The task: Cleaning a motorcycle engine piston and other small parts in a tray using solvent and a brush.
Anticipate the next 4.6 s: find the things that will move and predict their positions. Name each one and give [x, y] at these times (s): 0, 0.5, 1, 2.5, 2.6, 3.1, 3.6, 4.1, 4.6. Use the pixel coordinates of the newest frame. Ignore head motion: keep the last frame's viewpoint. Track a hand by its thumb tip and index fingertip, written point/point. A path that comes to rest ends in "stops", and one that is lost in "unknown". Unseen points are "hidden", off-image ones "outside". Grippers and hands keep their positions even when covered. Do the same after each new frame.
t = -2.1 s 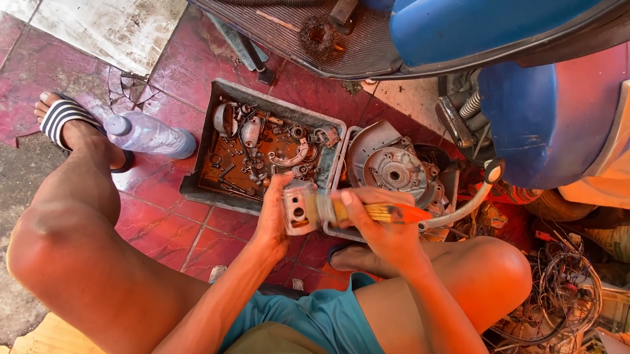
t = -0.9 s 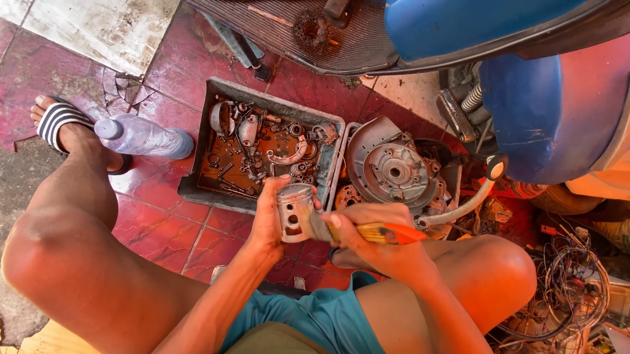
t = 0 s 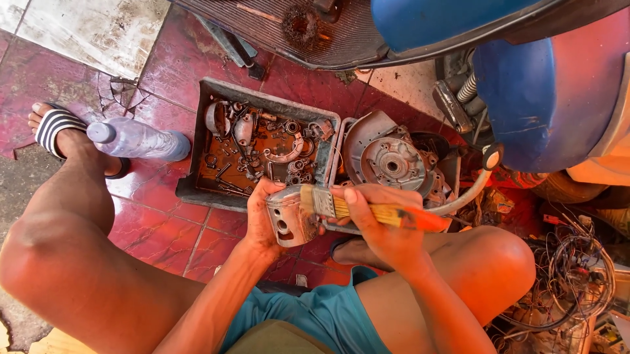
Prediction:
silver metal piston: [291, 216] [287, 213] [299, 210] [326, 225] [323, 224] [318, 220] [324, 223] [333, 231] [326, 227]
paintbrush with yellow and orange handle: [374, 211] [369, 209] [382, 206] [374, 214] [362, 221] [386, 215] [384, 202] [383, 203] [382, 208]
left hand: [283, 183]/[309, 184] [275, 182]/[314, 183] [280, 177]/[318, 184] [347, 250]/[341, 230] [344, 247]/[342, 226] [339, 242]/[338, 219] [346, 246]/[340, 216] [339, 252]/[334, 218] [341, 245]/[335, 209]
right hand: [349, 192]/[339, 199] [344, 198]/[335, 215] [352, 182]/[344, 191] [350, 201]/[344, 210] [333, 207]/[325, 212] [364, 197]/[359, 206] [365, 182]/[348, 194] [358, 185]/[344, 196] [364, 188]/[346, 201]

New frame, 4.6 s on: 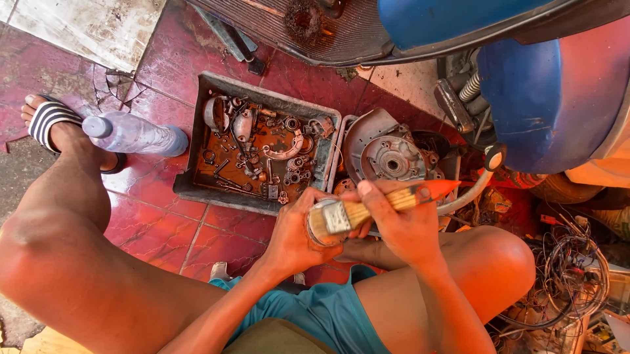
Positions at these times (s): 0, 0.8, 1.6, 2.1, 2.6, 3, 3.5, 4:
silver metal piston: [325, 224] [319, 224] [317, 220] [300, 201] [285, 187] [292, 189] [287, 187] [275, 182]
paintbrush with yellow and orange handle: [382, 206] [395, 213] [406, 205] [394, 204] [378, 214] [346, 225] [339, 215] [329, 205]
left hand: [340, 242]/[334, 206] [337, 239]/[324, 208] [333, 236]/[320, 203] [329, 222]/[313, 188] [266, 159]/[281, 162] [269, 159]/[295, 164] [274, 165]/[299, 161] [260, 161]/[280, 151]
right hand: [365, 186]/[346, 198] [377, 188]/[357, 193] [381, 185]/[365, 191] [369, 186]/[352, 186] [354, 206]/[347, 195] [331, 220]/[323, 196] [323, 205]/[310, 196] [320, 192]/[305, 186]

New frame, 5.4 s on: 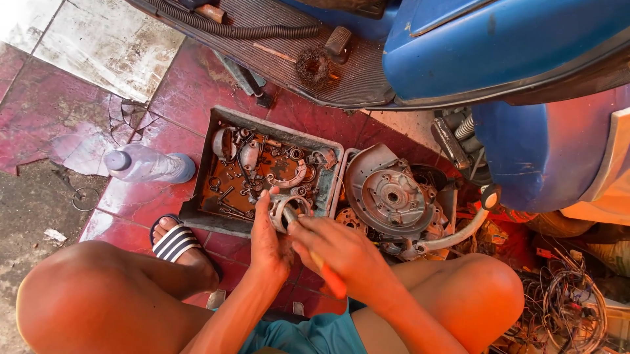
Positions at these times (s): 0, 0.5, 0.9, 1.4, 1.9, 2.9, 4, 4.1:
paintbrush with yellow and orange handle: [317, 256] [313, 257] [330, 245] [337, 231] [327, 232] [330, 242] [323, 251] [323, 246]
left hand: [266, 194]/[278, 189] [269, 198]/[273, 192] [275, 199]/[281, 187] [269, 203]/[274, 189] [270, 204]/[276, 190] [273, 206]/[282, 194] [273, 206]/[282, 192] [267, 203]/[277, 190]
right hand: [299, 251]/[293, 228] [307, 253]/[298, 228] [310, 236]/[304, 220] [328, 223]/[314, 218] [309, 233]/[307, 220] [325, 234]/[329, 262] [309, 242]/[306, 265] [317, 240]/[313, 268]

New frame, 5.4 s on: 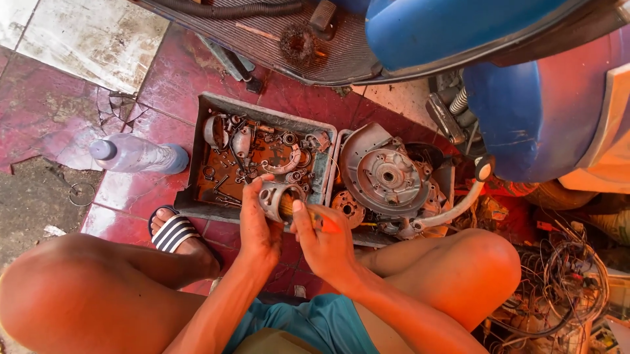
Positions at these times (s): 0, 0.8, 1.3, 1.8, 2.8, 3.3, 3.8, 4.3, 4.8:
silver metal piston: [281, 200] [280, 193] [300, 198] [296, 217] [280, 196] [285, 196] [281, 195] stops
paintbrush with yellow and orange handle: [310, 214] [318, 208] [332, 218] [317, 252] [321, 225] [323, 227] [315, 228] [301, 227] [309, 231]
left hand: [257, 181]/[270, 178] [255, 178]/[267, 174] [282, 176]/[301, 176] [290, 196]/[309, 188] [249, 173]/[284, 168] [269, 176]/[272, 162] [264, 178]/[268, 165] stops
right hand: [302, 199]/[295, 235] [324, 191]/[312, 230] [318, 209]/[335, 231] [302, 245]/[322, 249] [314, 222]/[315, 231] [314, 220]/[314, 231] [305, 219]/[307, 231] [286, 212]/[295, 234] [303, 210]/[302, 237]

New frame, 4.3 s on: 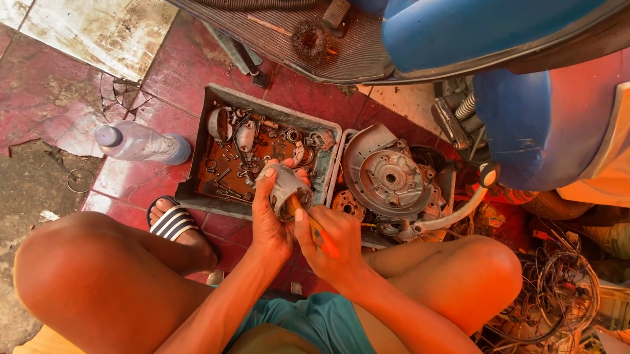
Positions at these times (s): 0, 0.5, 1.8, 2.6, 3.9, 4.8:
paintbrush with yellow and orange handle: [312, 224] [320, 228] [321, 228] [326, 227] [328, 230] [328, 232]
left hand: [272, 173]/[274, 164] [271, 171]/[275, 161] [278, 174]/[283, 163] [275, 174]/[281, 164] [275, 177]/[283, 167] [266, 178]/[286, 170]
right hand: [298, 208]/[305, 231] [316, 207]/[312, 234] [301, 211]/[299, 201] [313, 212]/[299, 209] [319, 211]/[299, 210] [323, 225]/[309, 221]

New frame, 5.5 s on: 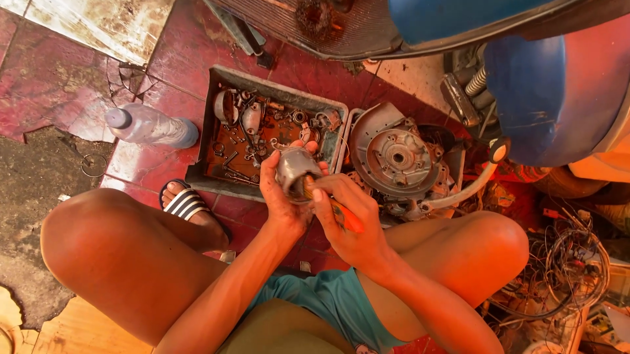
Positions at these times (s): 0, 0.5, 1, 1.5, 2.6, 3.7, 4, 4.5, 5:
paintbrush with yellow and orange handle: [332, 203] [337, 203] [331, 195] [333, 191] [336, 193] [333, 194] [330, 188] [337, 193] [330, 204]
right hand: [317, 187]/[306, 183] [336, 188]/[316, 187] [325, 181]/[313, 187] [332, 182]/[318, 186] [331, 181]/[327, 189] [325, 176]/[308, 183] [331, 172]/[314, 180] [337, 178]/[318, 184] [312, 187]/[313, 192]

